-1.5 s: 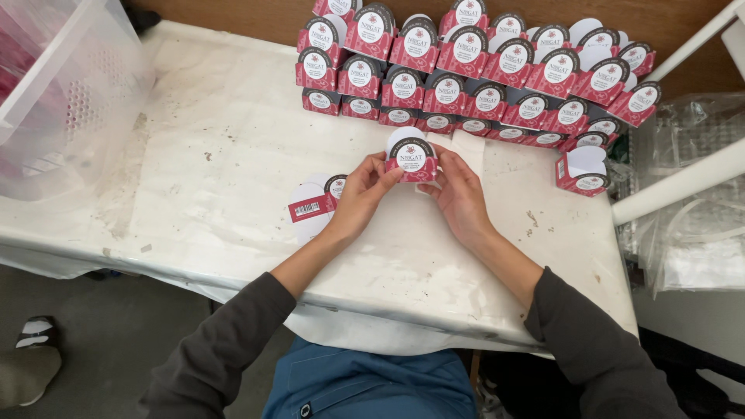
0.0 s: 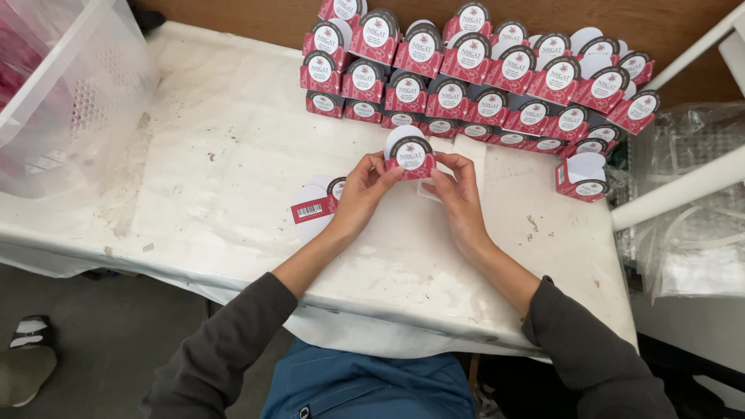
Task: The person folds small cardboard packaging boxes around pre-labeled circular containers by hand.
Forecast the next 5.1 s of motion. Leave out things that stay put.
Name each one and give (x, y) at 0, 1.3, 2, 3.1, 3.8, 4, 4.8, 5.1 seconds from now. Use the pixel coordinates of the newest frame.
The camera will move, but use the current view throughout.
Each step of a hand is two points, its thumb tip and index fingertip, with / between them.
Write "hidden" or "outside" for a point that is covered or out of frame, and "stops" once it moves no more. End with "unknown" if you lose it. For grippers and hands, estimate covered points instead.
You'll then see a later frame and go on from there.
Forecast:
red and white nougat box: (410, 156) (558, 176) (560, 175) (560, 171) (545, 170) stops
red and white nougat box: (320, 207) (320, 207) (320, 207) (320, 207) (320, 207) (334, 204) (344, 198) (356, 193)
left hand: (401, 168)/(386, 172) (538, 196)/(540, 168) (533, 207)/(531, 198) (542, 220)/(555, 192) (396, 231)/(392, 201) (342, 242)/(301, 186) (353, 245)/(322, 195) (355, 231)/(334, 195)
right hand: (437, 171)/(444, 160) (596, 208)/(612, 182) (608, 198)/(620, 177) (592, 207)/(604, 175) (410, 235)/(402, 206) (344, 246)/(343, 168) (353, 215)/(353, 159) (369, 188)/(379, 145)

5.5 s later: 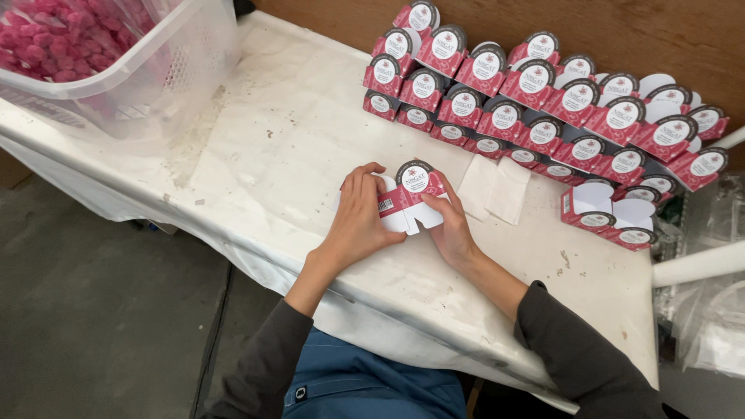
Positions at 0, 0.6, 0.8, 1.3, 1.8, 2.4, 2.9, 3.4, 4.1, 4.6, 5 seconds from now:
red and white nougat box: (407, 197) (437, 197) (429, 193) (401, 195) (413, 199) (413, 202) (416, 201) (414, 196) (419, 195) (445, 175) (438, 174)
left hand: (402, 235)/(384, 195) (443, 252)/(420, 196) (431, 193)/(416, 194) (390, 187)/(388, 178) (405, 192)/(412, 166) (399, 191)/(409, 169) (401, 189)/(396, 170) (415, 196)/(388, 204) (405, 185)/(393, 178) (445, 189)/(441, 149) (432, 180)/(427, 136)
right hand: (424, 197)/(419, 168) (450, 191)/(452, 162) (435, 193)/(439, 167) (412, 211)/(422, 168) (434, 193)/(433, 169) (424, 196)/(425, 202) (435, 192)/(414, 196) (428, 191)/(413, 194) (416, 206)/(432, 165) (445, 186)/(452, 162) (436, 184)/(448, 156)

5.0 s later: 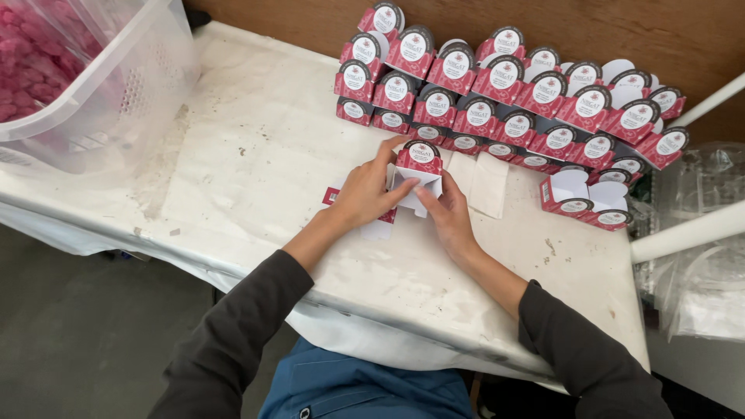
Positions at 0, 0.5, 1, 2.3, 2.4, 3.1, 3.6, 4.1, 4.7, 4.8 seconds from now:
left hand: (414, 184)/(404, 140) (411, 175)/(412, 146) (412, 178)/(418, 150) (416, 172)/(423, 145) (406, 168)/(422, 154) (420, 190)/(427, 154) (422, 204)/(408, 149) (408, 185)/(408, 150) (413, 195)/(405, 156) (407, 182)/(403, 155)
right hand: (418, 187)/(427, 157) (423, 190)/(431, 163) (422, 186)/(433, 162) (432, 180)/(445, 171) (435, 176)/(447, 174) (431, 180)/(445, 172) (439, 178)/(440, 170) (441, 181)/(441, 165) (436, 180)/(432, 162) (440, 177)/(430, 164)

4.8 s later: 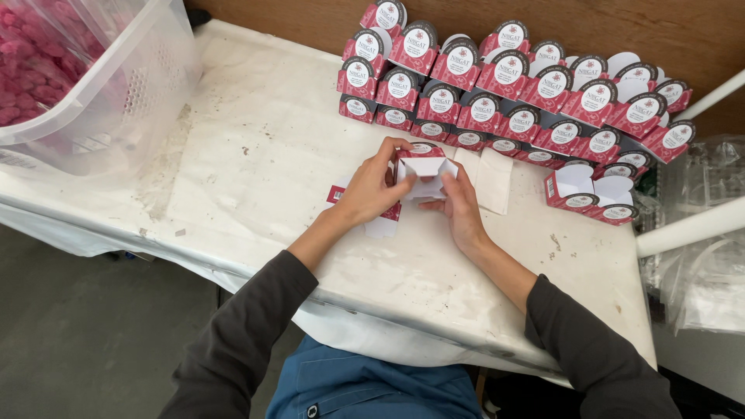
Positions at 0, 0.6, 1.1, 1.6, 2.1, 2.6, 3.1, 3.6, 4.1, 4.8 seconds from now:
left hand: (414, 180)/(409, 152) (413, 166)/(407, 151) (410, 164)/(406, 152) (419, 187)/(415, 160) (403, 174)/(412, 152) (404, 172)/(411, 154) (406, 178)/(414, 159) (404, 194)/(416, 163) (409, 194)/(417, 160) (416, 183)/(419, 161)
right hand: (448, 173)/(436, 160) (447, 177)/(456, 162) (435, 187)/(430, 164) (436, 181)/(443, 159) (442, 188)/(423, 163) (451, 188)/(431, 165) (429, 190)/(428, 168) (426, 189)/(435, 170) (435, 181)/(434, 178) (433, 189)/(436, 168)

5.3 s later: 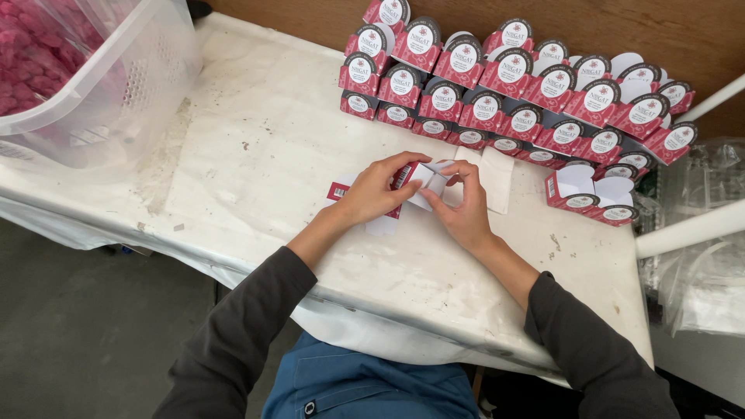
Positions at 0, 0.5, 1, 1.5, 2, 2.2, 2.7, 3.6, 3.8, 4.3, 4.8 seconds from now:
red and white nougat box: (423, 183) (423, 186) (427, 170) (421, 168) (426, 176) (428, 176) (433, 177) (437, 168) (474, 168) (570, 173) (556, 178)
left hand: (418, 186)/(431, 159) (410, 182)/(430, 159) (437, 212)/(427, 140) (417, 196)/(419, 143) (415, 205)/(426, 155) (416, 204)/(429, 155) (421, 206)/(433, 154) (437, 184)/(436, 145) (451, 185)/(457, 155) (529, 190)/(542, 164) (525, 201)/(534, 182)
right hand: (426, 191)/(449, 173) (429, 185)/(431, 181) (441, 177)/(440, 154) (448, 178)/(442, 164) (422, 188)/(437, 173) (424, 186)/(436, 179) (436, 181)/(445, 173) (439, 185)/(455, 152) (471, 192)/(503, 155) (582, 184)/(594, 161) (566, 190)/(565, 183)

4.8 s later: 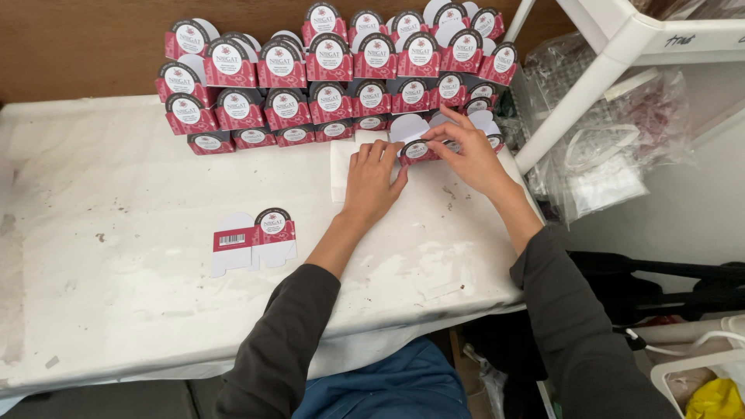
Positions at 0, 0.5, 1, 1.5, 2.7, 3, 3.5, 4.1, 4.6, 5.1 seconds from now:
red and white nougat box: (413, 140) (412, 142) (411, 143) (412, 143) (365, 154) hidden hidden hidden hidden hidden
red and white nougat box: (255, 241) (255, 241) (255, 241) (255, 241) (265, 228) (273, 229) (284, 228) (280, 224) (289, 210) (326, 175)
left hand: (403, 169)/(402, 149) (397, 165)/(397, 156) (397, 169)/(393, 167) (394, 170)/(398, 154) (204, 256)/(209, 234) (234, 235)/(226, 238) (285, 265)/(250, 243) (281, 269)/(237, 225) (284, 247)/(244, 222) (306, 169)/(307, 172)
right hand: (429, 146)/(426, 139) (427, 151)/(424, 141) (455, 129)/(445, 120) (450, 150)/(442, 142) (271, 262)/(248, 202) (270, 260)/(246, 211) (271, 226)/(255, 199) (281, 199)/(268, 172) (284, 203)/(286, 209) (314, 167)/(310, 176)

